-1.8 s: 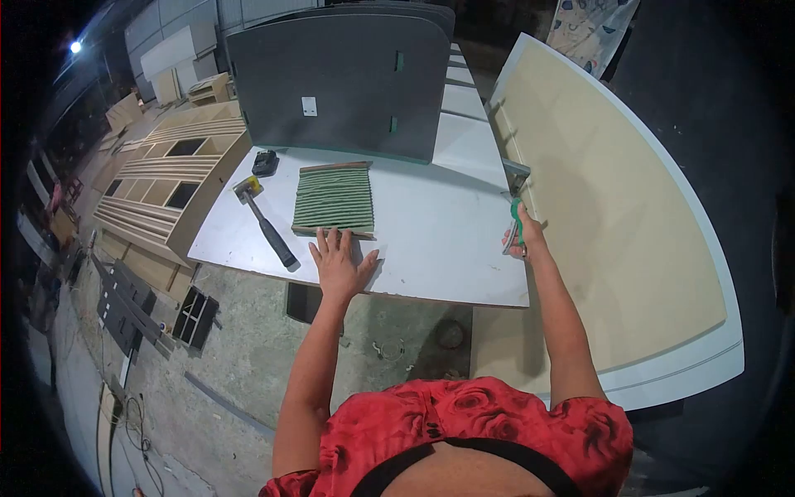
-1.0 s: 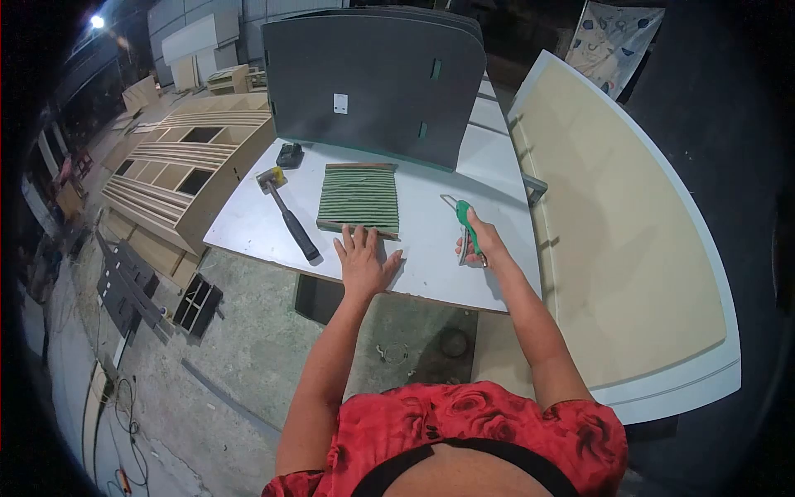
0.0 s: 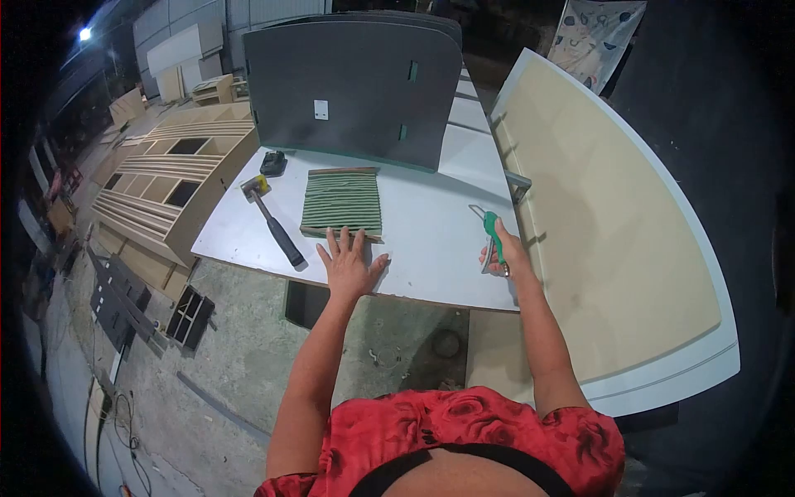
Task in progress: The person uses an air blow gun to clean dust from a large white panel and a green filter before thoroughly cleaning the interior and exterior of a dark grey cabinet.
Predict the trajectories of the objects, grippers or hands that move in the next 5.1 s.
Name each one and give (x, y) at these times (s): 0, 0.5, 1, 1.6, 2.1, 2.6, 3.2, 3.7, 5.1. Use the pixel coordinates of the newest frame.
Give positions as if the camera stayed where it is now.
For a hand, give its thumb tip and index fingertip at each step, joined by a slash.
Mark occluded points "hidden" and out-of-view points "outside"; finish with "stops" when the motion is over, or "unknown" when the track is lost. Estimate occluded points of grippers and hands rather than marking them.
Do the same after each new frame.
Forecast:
green air blow gun: (491, 226) (522, 228) (523, 232) (442, 234) (445, 237) (486, 250) (511, 249) (530, 257) (550, 304)
right hand: (498, 218)/(487, 237) (528, 220)/(517, 235) (530, 224)/(519, 243) (451, 230)/(443, 249) (452, 235)/(446, 256) (495, 247)/(487, 267) (513, 250)/(506, 270) (534, 254)/(525, 273) (557, 306)/(545, 322)

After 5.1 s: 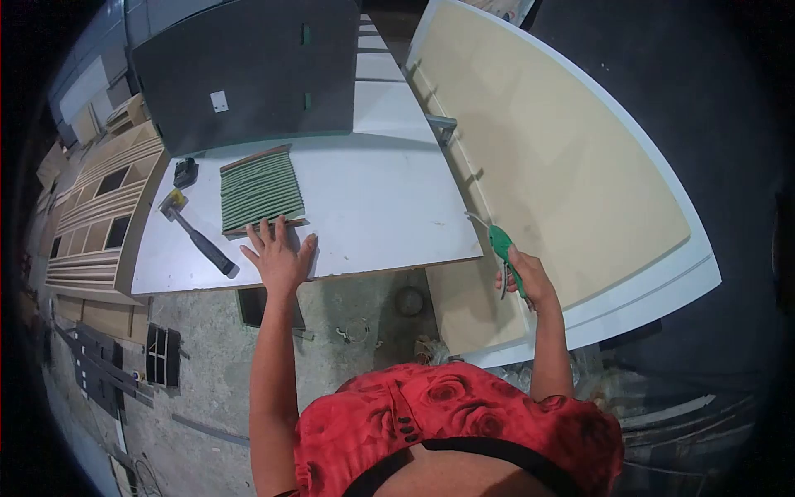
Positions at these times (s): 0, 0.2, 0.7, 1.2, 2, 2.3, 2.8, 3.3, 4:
green air blow gun: (502, 245) (500, 255) (488, 246) (446, 248) (363, 245) (365, 251) (385, 289) (429, 280) (445, 285)
right hand: (510, 246)/(501, 265) (511, 257)/(501, 275) (494, 253)/(488, 269) (454, 256)/(452, 274) (368, 250)/(377, 269) (372, 258)/(380, 275) (399, 301)/(397, 309) (443, 290)/(437, 302) (459, 295)/(451, 305)

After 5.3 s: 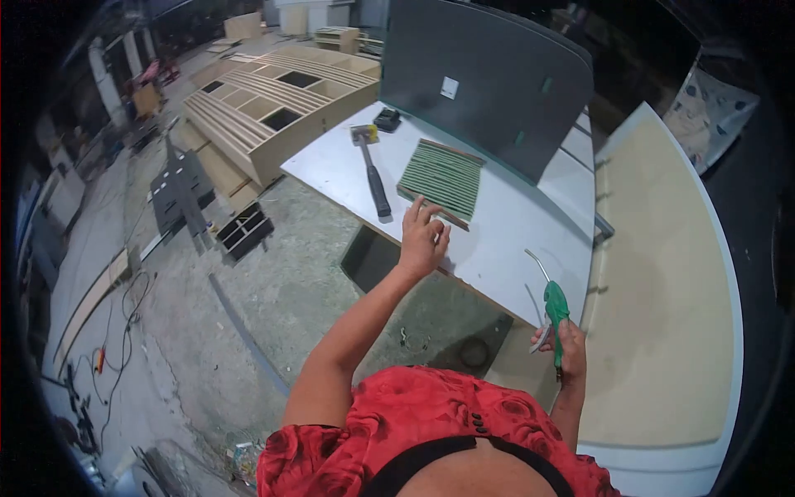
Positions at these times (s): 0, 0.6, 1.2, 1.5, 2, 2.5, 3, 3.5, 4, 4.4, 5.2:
green air blow gun: (556, 306) (492, 273) (460, 227) (482, 198) (482, 201) (476, 194) (368, 199) (345, 188) (304, 168) (252, 209) (202, 298)
left hand: (445, 231)/(442, 227) (592, 417)/(620, 386) (555, 358)/(557, 306) (388, 381)/(362, 357) (387, 386)/(359, 371) (393, 380)/(363, 365) (320, 353)/(293, 338) (292, 329)/(272, 314) (272, 335)/(253, 324) (243, 287)/(248, 280) (203, 290)/(214, 286)
right hand: (563, 318)/(546, 318) (476, 246)/(470, 261) (502, 209)/(473, 231) (484, 190)/(471, 206) (481, 198)/(471, 217) (478, 204)/(466, 209) (371, 209)/(373, 217) (343, 196)/(349, 207) (299, 173)/(307, 184) (253, 234)/(262, 218) (301, 286)/(308, 271)

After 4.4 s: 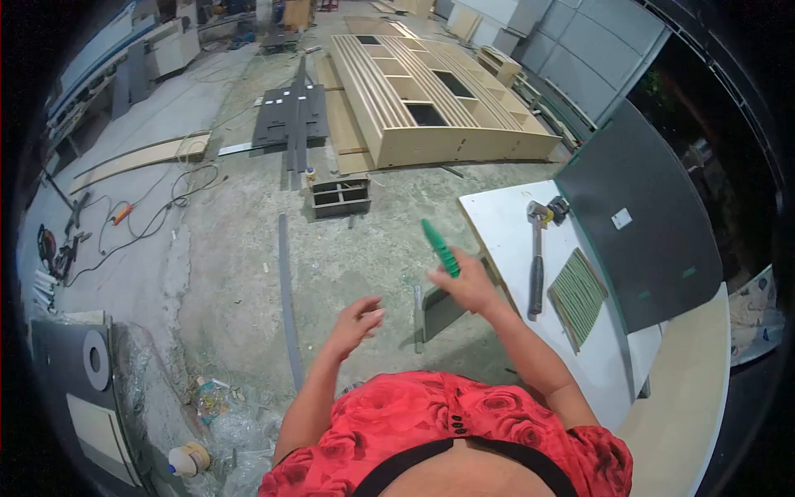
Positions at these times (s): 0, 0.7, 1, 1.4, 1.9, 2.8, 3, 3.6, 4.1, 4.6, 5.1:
green air blow gun: (440, 246) (316, 290) (307, 291) (311, 277) (339, 202) (391, 134) (382, 106) (370, 97) (385, 92) (435, 104) (521, 109)
left hand: (381, 313)/(378, 299) (324, 284)/(336, 283) (318, 284)/(327, 285) (322, 272)/(331, 273) (347, 196)/(354, 203) (398, 133)/(402, 140) (388, 103)/(391, 110) (375, 90)/(380, 101) (387, 87)/(395, 100) (440, 98)/(444, 114) (502, 108)/(502, 125)
right hand: (432, 276)/(441, 259) (428, 334)/(435, 318) unknown

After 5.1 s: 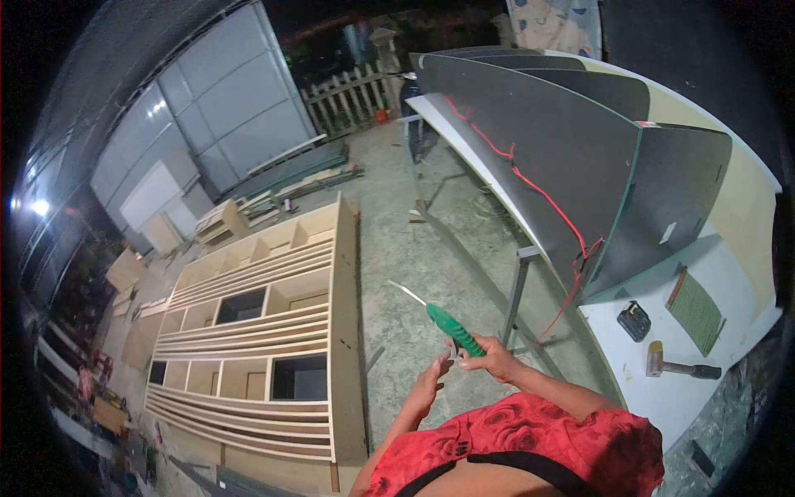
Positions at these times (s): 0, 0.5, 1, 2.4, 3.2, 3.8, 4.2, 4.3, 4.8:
green air blow gun: (448, 326) (577, 242) (661, 269) (685, 238) (711, 224) (725, 207) (735, 188) stops
left hand: (435, 361)/(445, 355) (490, 276)/(496, 265) (601, 131)/(611, 101) (637, 105)/(640, 118) stops
right hand: (461, 369)/(456, 357) (556, 309)/(558, 296) (621, 306)/(620, 297) (669, 265)/(660, 251) (702, 234)/(691, 224) (720, 207)/(709, 209) (731, 185)/(722, 191) stops

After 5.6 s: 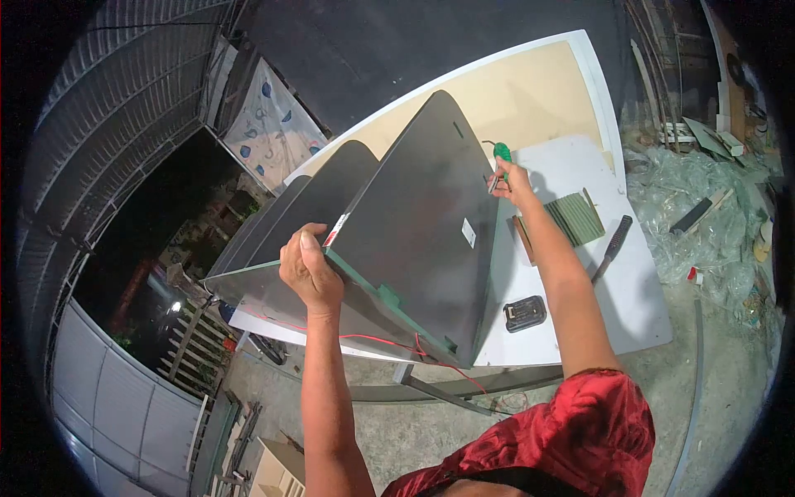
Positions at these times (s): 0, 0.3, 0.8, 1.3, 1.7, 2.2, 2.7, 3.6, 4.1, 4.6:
green air blow gun: (502, 155) (505, 173) (514, 189) (514, 199) (495, 168) (466, 155) (484, 185) (494, 214) (505, 239) (512, 239)
right hand: (497, 156)/(496, 171) (500, 172)/(500, 187) (508, 184)/(507, 201) (509, 194)/(507, 210) (495, 175)/(488, 191) (472, 170)/(464, 189) (488, 197)/(479, 215) (498, 224)/(492, 240) (509, 245)/(504, 260) (510, 246)/(506, 256)

